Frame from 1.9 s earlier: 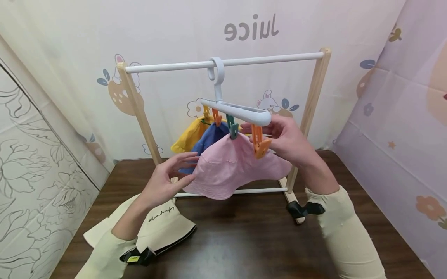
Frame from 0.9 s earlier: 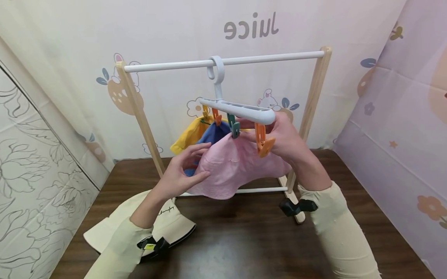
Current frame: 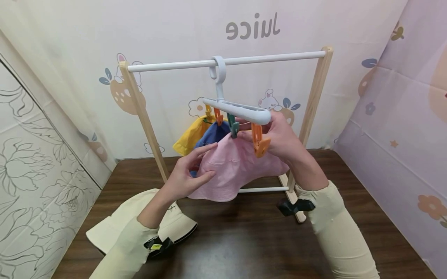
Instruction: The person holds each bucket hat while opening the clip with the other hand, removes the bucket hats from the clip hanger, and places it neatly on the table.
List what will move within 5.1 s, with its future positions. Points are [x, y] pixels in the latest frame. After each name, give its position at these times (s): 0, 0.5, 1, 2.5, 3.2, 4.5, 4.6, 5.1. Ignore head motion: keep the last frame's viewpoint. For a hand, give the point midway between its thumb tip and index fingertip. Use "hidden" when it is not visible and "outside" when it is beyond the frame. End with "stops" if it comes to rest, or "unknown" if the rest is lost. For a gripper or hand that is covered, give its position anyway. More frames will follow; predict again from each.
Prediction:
pink bucket hat: [232, 167] [231, 166] [229, 166] [226, 169] [227, 170] [226, 176] stops
left hand: [222, 160] [226, 162] [227, 163] [220, 157] [222, 159] [223, 167] [223, 167] [222, 170]
right hand: [246, 124] [244, 122] [241, 125] stops

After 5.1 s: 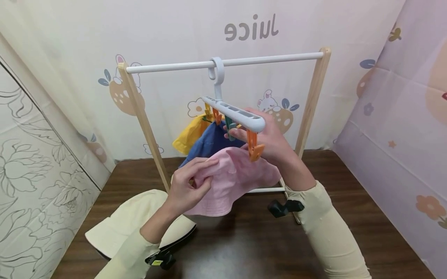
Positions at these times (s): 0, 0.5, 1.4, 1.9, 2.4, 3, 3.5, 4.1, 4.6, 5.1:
pink bucket hat: [225, 180] [224, 183] [218, 184] [212, 183] [209, 184] [200, 187] [192, 192] [184, 196] [184, 201] [187, 210]
white clip hanger with colored clips: [230, 112] [233, 111] [238, 102] [239, 100] [242, 97] stops
left hand: [221, 171] [217, 174] [210, 176] [204, 176] [199, 176] [190, 179] [181, 183] [173, 187] [173, 191] [177, 198]
right hand: [237, 124] [239, 123] [247, 119] [249, 122] [252, 126] [255, 133] [261, 138] [268, 139] stops

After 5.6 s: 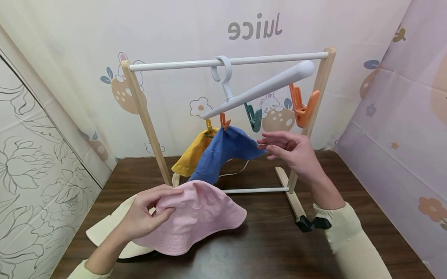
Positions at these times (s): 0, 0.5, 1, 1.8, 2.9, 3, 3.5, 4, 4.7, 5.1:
pink bucket hat: [192, 216] [189, 216] [188, 215] [185, 210] stops
left hand: [184, 204] [183, 204] [181, 202] [174, 195] [175, 202] [175, 202] [174, 202] [172, 195] [168, 184] [171, 181]
right hand: [271, 141] [270, 141] [273, 142] [277, 144] [281, 144] [282, 144] [286, 144] [289, 142] [286, 143] [284, 144]

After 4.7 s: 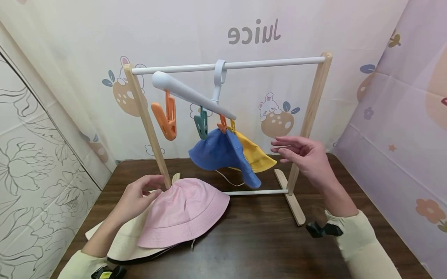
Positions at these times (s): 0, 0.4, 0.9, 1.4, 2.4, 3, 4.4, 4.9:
left hand: [168, 186] [171, 182] [176, 175] [181, 170] [189, 162] [195, 156] [204, 148] [205, 147]
right hand: [284, 145] [283, 146] [278, 147] [274, 150] [266, 152] [260, 151] [247, 151] [242, 150]

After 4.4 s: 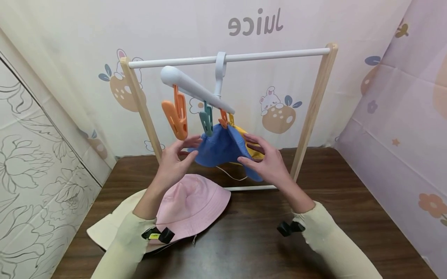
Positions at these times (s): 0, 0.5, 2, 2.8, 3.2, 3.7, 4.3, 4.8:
left hand: [205, 144] [205, 143] [208, 135] [216, 128] [218, 124] [225, 119] stops

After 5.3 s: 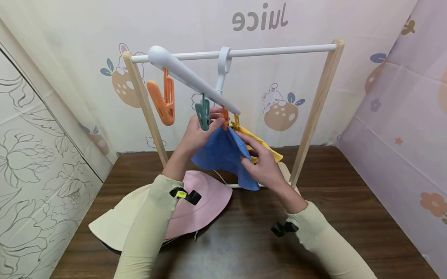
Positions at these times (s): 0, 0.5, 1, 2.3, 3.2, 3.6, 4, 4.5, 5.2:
blue bucket hat: [225, 153] [225, 154] [226, 155] [225, 157] [226, 159] [227, 160] [229, 160] [231, 159] [236, 159]
right hand: [246, 144] [247, 144] [247, 144] [248, 148] [250, 149] [250, 150] [251, 149] [254, 149] [262, 147]

